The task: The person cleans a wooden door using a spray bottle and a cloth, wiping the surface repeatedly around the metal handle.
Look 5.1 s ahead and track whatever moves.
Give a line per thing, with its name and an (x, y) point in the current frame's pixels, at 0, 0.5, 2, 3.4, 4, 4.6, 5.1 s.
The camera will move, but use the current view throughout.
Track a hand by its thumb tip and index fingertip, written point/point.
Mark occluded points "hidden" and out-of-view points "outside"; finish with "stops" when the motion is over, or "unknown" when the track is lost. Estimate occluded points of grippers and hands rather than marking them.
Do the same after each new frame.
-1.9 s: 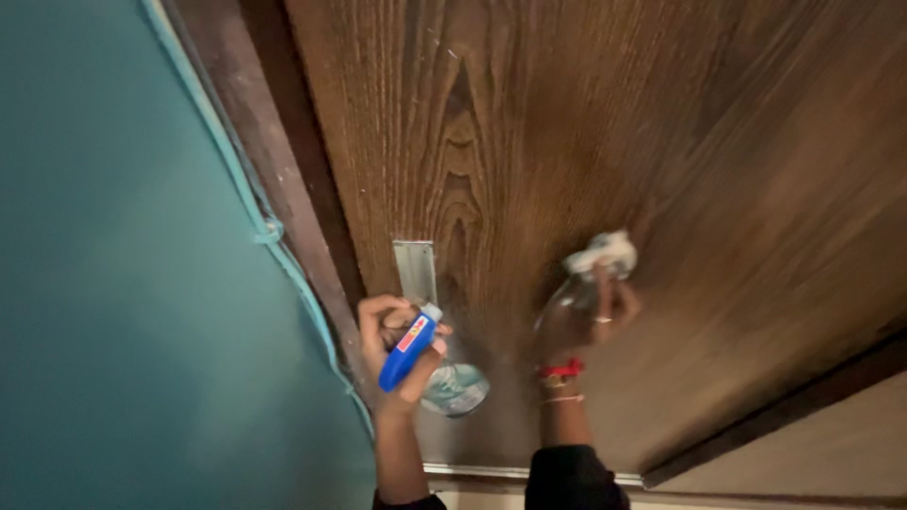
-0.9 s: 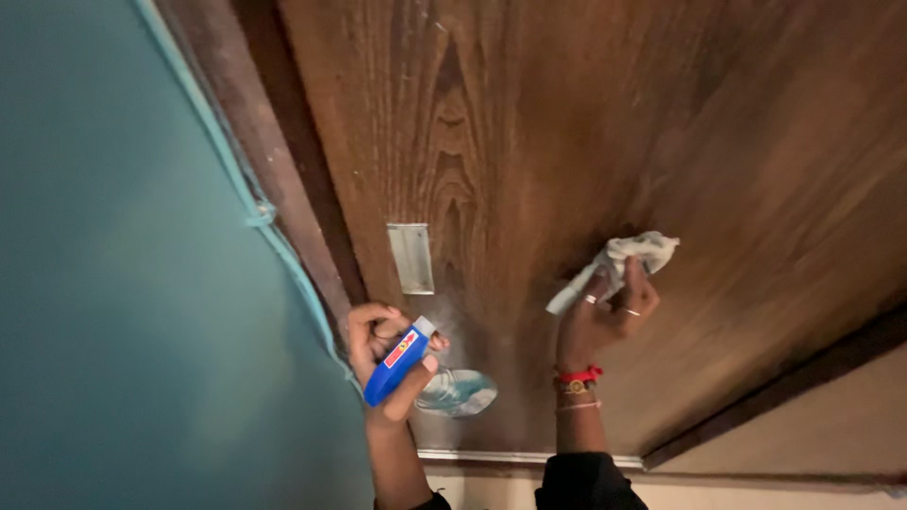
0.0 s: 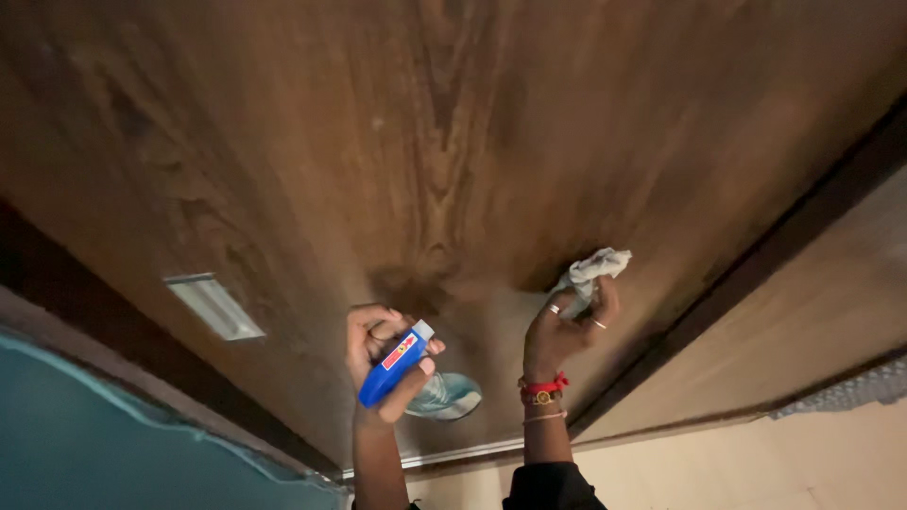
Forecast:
clear spray bottle with blue trigger head: (400, 368) (469, 360) (523, 338) (267, 387) (193, 402) (106, 389) (37, 391)
white cleaning cloth: (592, 271) (545, 261) (674, 247) (400, 235) (321, 247) (237, 245) (218, 231)
left hand: (430, 361)/(393, 316) (496, 348)/(457, 308) (546, 328)/(509, 292) (298, 364)/(192, 324) (220, 392)/(197, 354) (133, 372)/(90, 328) (68, 375)/(29, 327)
right hand: (572, 291)/(601, 275) (542, 282)/(550, 258) (638, 262)/(690, 248) (396, 272)/(397, 240) (297, 283)/(316, 251) (211, 292)/(222, 246) (227, 284)/(220, 233)

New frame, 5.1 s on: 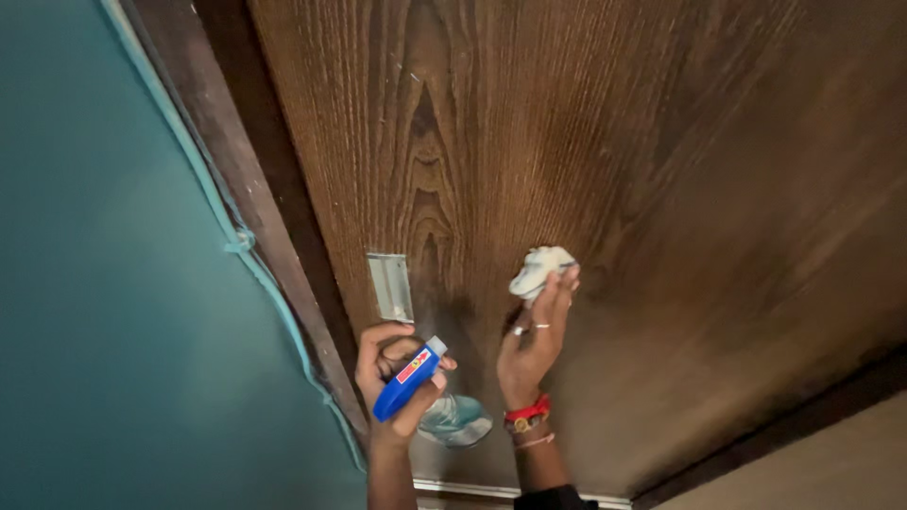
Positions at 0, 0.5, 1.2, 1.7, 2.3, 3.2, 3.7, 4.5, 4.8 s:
clear spray bottle with blue trigger head: (415, 382) (361, 381) (428, 382) (506, 382) (617, 387) (707, 386) (699, 390) (689, 385) (674, 383)
white cleaning cloth: (541, 269) (460, 237) (580, 284) (577, 293) (686, 310) (787, 318) (812, 322) (767, 306) (848, 294)
left hand: (441, 374)/(408, 326) (383, 373)/(346, 321) (450, 377)/(417, 322) (532, 376)/(492, 324) (640, 380)/(601, 328) (731, 383)/(695, 329) (724, 386)/(685, 332) (708, 383)/(666, 321) (696, 382)/(652, 317)
right hand: (531, 315)/(552, 272) (449, 292)/(460, 243) (565, 305)/(585, 293) (586, 320)/(590, 297) (682, 328)/(699, 315) (774, 331)/(803, 320) (782, 325)/(848, 331) (750, 317)/(789, 303) (826, 302)/(875, 292)

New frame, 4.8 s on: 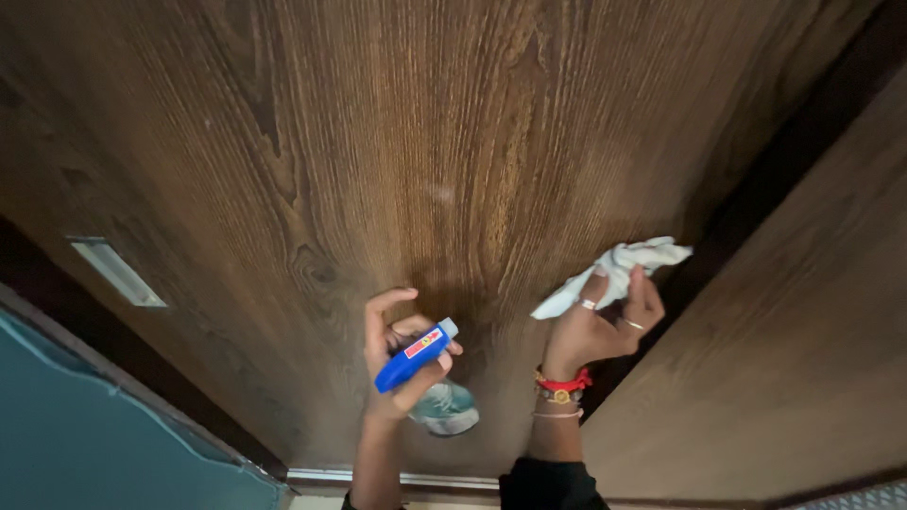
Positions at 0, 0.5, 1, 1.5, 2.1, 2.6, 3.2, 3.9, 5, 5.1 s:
clear spray bottle with blue trigger head: (421, 361) (352, 365) (210, 359) (87, 349) (34, 359) (0, 392) outside outside outside outside
white cleaning cloth: (615, 269) (484, 259) (322, 227) (268, 130) (161, 261) (175, 283) (203, 295) (214, 301) (82, 220) (114, 243)
left hand: (444, 359)/(410, 291) (378, 362)/(337, 297) (237, 346)/(187, 294) (116, 338)/(73, 282) (65, 351)/(36, 292) (35, 376)/(6, 342) (15, 375)/outside (24, 387)/(4, 376) outside outside
right hand: (599, 278)/(635, 267) (466, 285)/(494, 261) (328, 261)/(334, 230) (277, 174)/(272, 136) (190, 291)/(155, 269) (197, 313)/(170, 290) (218, 321)/(199, 300) (227, 326)/(212, 303) (122, 269)/(79, 240) (148, 274)/(108, 261)

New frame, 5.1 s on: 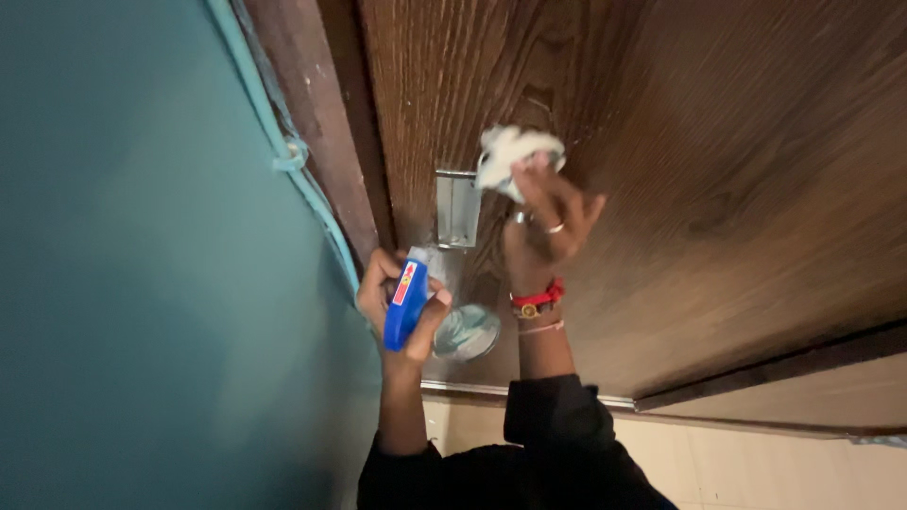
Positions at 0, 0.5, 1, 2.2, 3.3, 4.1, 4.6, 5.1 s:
clear spray bottle with blue trigger head: (411, 305) (431, 312) (423, 313) (487, 303) (675, 313) (714, 319) (707, 331) (695, 322)
white cleaning cloth: (513, 156) (621, 93) (548, 159) (598, 198) outside outside outside (767, 219)
left hand: (445, 293)/(407, 285) (459, 299)/(429, 288) (452, 303)/(420, 290) (509, 287)/(482, 278) (701, 298)/(670, 288) (740, 306)/(714, 295) (730, 317)/(708, 309) (721, 308)/(702, 298)
right hand: (531, 192)/(520, 175) (612, 137)/(626, 109) (566, 202)/(556, 169) (595, 219)/(615, 198) outside outside (869, 236)/outside (756, 250)/(767, 221)

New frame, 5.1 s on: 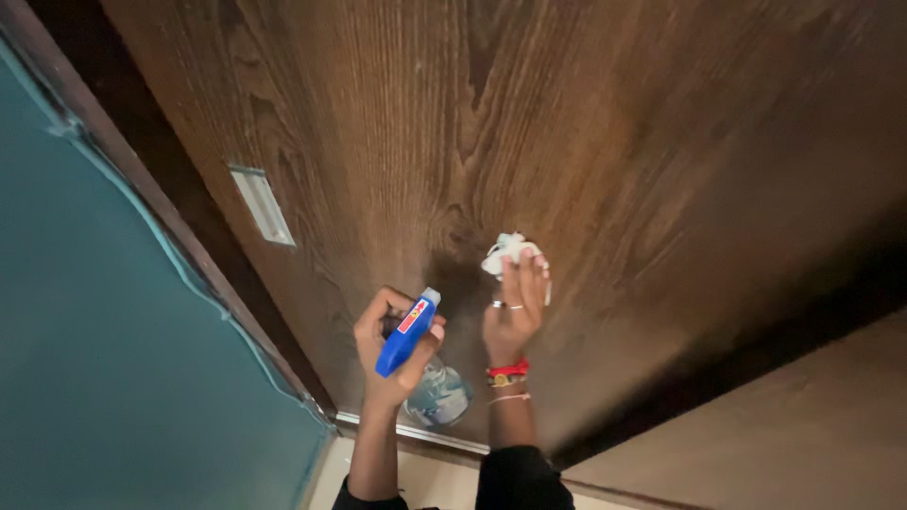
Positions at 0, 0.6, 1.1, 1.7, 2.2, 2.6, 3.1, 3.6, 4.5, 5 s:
clear spray bottle with blue trigger head: (411, 339) (288, 315) (268, 292) (269, 304) (305, 313) (347, 311) (388, 323) (408, 336) stops
white cleaning cloth: (512, 255) (390, 224) (412, 188) (513, 227) (442, 235) (481, 238) (630, 253) (641, 266) (661, 237) (725, 279)
left hand: (434, 326)/(419, 318) (311, 301)/(294, 290) (290, 278)/(278, 268) (288, 298)/(283, 279) (319, 311)/(321, 287) (363, 311)/(360, 291) (406, 319)/(398, 300) (423, 328)/(417, 310) (437, 328)/(427, 309) (429, 328)/(421, 311)
right hand: (510, 283)/(507, 256) (400, 251)/(383, 227) (415, 215)/(401, 192) (495, 252)/(517, 227) (447, 259)/(438, 234) (463, 266)/(468, 246) (597, 266)/(639, 253) (619, 291)/(648, 271) (635, 258)/(665, 237) (692, 288)/(740, 282)

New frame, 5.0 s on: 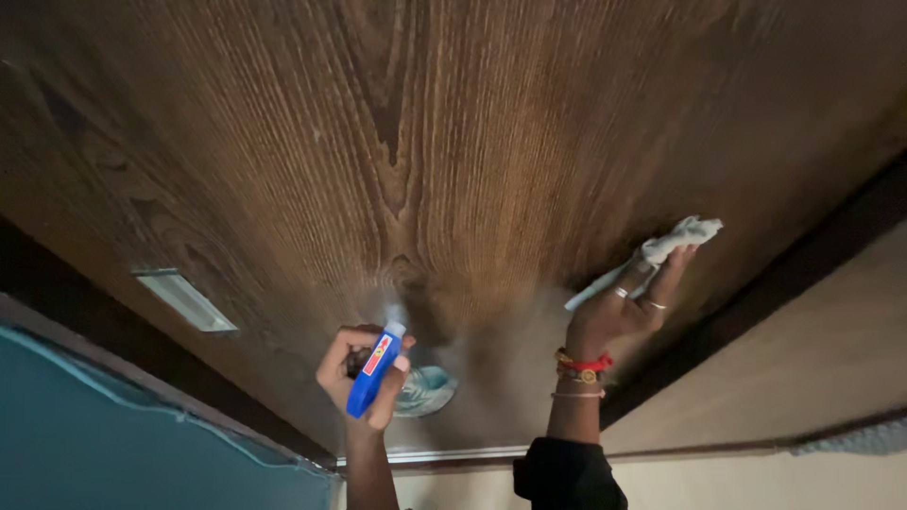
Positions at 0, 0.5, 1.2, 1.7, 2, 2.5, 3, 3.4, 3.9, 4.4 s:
clear spray bottle with blue trigger head: (381, 373) (439, 380) (555, 397) (541, 387) (508, 394) (478, 399) (361, 434) (265, 436) (205, 431) (147, 446)
white cleaning cloth: (666, 246) (616, 299) (666, 316) (692, 210) (639, 240) (587, 287) (530, 295) (357, 307) (304, 302) (299, 305)
left hand: (398, 358)/(387, 343) (463, 371)/(446, 351) (582, 390)/(566, 371) (561, 377)/(546, 361) (530, 378)/(510, 365) (495, 382)/(479, 373) (378, 416)/(363, 405) (281, 415)/(267, 407) (226, 412)/(208, 408) (177, 424)/(150, 428)
right hand: (639, 261)/(680, 247) (589, 302)/(647, 300) (646, 327)/(702, 310) (670, 252)/(715, 206) (603, 271)/(651, 241) (573, 326)/(600, 277) (512, 316)/(555, 288) (349, 344)/(363, 304) (321, 347)/(299, 302) (305, 340)/(298, 301)

